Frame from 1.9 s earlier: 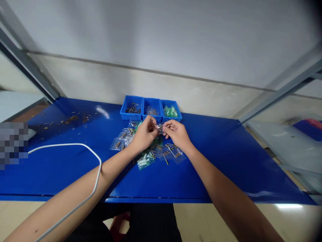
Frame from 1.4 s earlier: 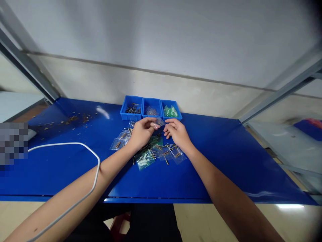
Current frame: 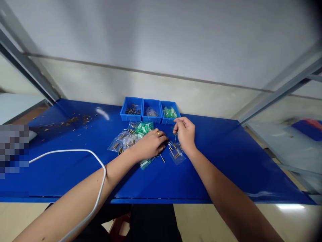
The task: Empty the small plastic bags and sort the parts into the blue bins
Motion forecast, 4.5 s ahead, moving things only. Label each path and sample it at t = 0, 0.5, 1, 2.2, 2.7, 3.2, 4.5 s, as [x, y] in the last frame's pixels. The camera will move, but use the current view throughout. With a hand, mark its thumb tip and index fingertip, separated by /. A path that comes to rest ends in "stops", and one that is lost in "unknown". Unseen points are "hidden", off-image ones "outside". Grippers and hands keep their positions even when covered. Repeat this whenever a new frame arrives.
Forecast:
small clear plastic bag: [163, 146] [159, 138] [158, 132] [160, 129] [160, 129] [161, 128] [152, 116]
left hand: [164, 145]/[169, 141] [158, 134]/[165, 135] [157, 127]/[158, 126] [158, 127]/[157, 122] [159, 128]/[159, 127] [160, 128]/[159, 129] [155, 125]/[155, 110]
right hand: [175, 118]/[174, 122] [171, 120]/[170, 124] [157, 133]/[158, 130] [161, 127]/[163, 128] [162, 127]/[163, 129] [161, 129]/[164, 128] [166, 127]/[166, 127]

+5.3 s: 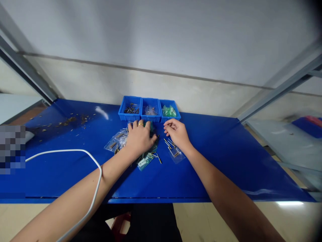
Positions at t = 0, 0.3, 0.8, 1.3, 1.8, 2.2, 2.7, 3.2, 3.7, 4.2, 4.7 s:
green plastic bag of white parts: [151, 128] [153, 130] [157, 129] [158, 126] [159, 127] [159, 126] [162, 125] [158, 124] [157, 125] [160, 117] [168, 110]
left hand: [154, 134]/[151, 125] [152, 133]/[151, 128] [155, 130]/[156, 130] [156, 127]/[157, 120] [157, 127]/[155, 127] [157, 126]/[156, 127] [159, 125]/[157, 127] [157, 129]/[155, 123] [155, 129]/[156, 122] [154, 126]/[155, 122] [153, 128]/[157, 124]
right hand: [164, 127]/[164, 126] [164, 127]/[164, 127] [163, 133]/[159, 126] [162, 126]/[164, 129] [161, 125]/[166, 130] [160, 124]/[165, 130] [164, 122]/[162, 123] [160, 128]/[163, 124] [160, 127]/[162, 125] [163, 123]/[162, 121] [172, 119]/[172, 107]

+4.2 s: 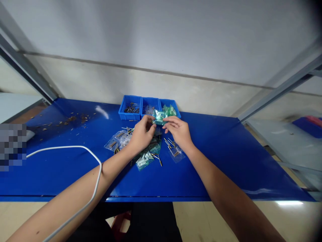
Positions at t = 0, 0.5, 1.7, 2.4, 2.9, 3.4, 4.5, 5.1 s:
green plastic bag of white parts: [160, 116] [168, 110] stops
left hand: [154, 125]/[155, 121] [153, 127]/[157, 124] [158, 135]/[158, 126] [156, 135]/[159, 134] [155, 126]/[157, 129] [154, 125]/[157, 127] [155, 127]/[154, 129] [155, 126]/[156, 125]
right hand: [163, 123]/[162, 121] [172, 118]/[172, 106] [167, 120]/[170, 107] [167, 120]/[169, 109] [168, 120]/[165, 114] [160, 125]/[159, 131] [156, 125]/[160, 130] [156, 124]/[160, 130]

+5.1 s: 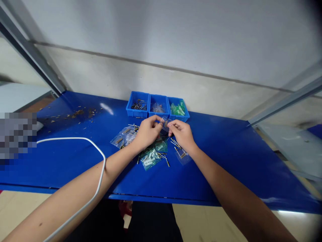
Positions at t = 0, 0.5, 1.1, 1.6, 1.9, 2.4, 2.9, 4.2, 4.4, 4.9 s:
small clear plastic bag: [165, 125] [165, 127] [166, 125] [165, 123] [159, 110] [159, 108] hidden hidden hidden hidden
handful of brass screws: [175, 143] [175, 143] [175, 143] [175, 143] [175, 143] [175, 143] [175, 143] [179, 143] [178, 143] [177, 136]
left hand: [164, 125]/[164, 124] [163, 124]/[164, 126] [165, 126]/[163, 124] [163, 123]/[163, 121] [162, 119]/[162, 105] [167, 136]/[172, 136] [177, 154]/[179, 139] [176, 145]/[175, 146] [174, 143]/[173, 145] [168, 140]/[172, 142]
right hand: [165, 123]/[168, 128] [168, 121]/[167, 123] [165, 124]/[170, 125] [167, 121]/[170, 124] [167, 123]/[169, 124] [172, 121]/[173, 121] [179, 117]/[179, 119] [178, 116]/[178, 120] [180, 116]/[179, 121] [176, 120]/[174, 125]

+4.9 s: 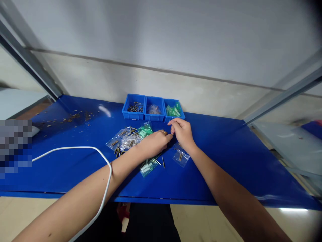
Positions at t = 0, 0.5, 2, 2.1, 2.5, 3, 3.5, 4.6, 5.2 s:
handful of brass screws: [170, 137] [169, 129] hidden [175, 129] [173, 129] [166, 134] [180, 127] [174, 133] [173, 131]
left hand: [164, 141]/[168, 143] [163, 129]/[166, 131] [176, 147]/[171, 146] [172, 152]/[167, 149] [168, 149]/[165, 152] [161, 130]/[164, 132] [163, 137]/[160, 135] [158, 141]/[161, 141] [161, 137]/[163, 139]

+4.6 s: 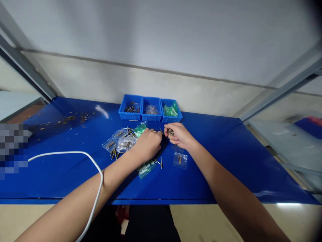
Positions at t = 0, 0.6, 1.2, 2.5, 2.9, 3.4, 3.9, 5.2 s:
handful of brass screws: [171, 133] [172, 131] [175, 128] [166, 133] [176, 126] [173, 129] [172, 129] hidden
left hand: [155, 141]/[159, 141] [159, 137]/[160, 139] [159, 132]/[162, 136] [163, 129]/[168, 128] [155, 133]/[165, 127] [156, 135]/[162, 134] [154, 136]/[158, 137] [161, 143]/[168, 143]
right hand: [162, 125]/[167, 130] [164, 123]/[169, 128] [169, 119]/[175, 123] [163, 124]/[164, 122] [174, 120]/[176, 119] [169, 120]/[172, 122] [168, 121]/[171, 123] unknown

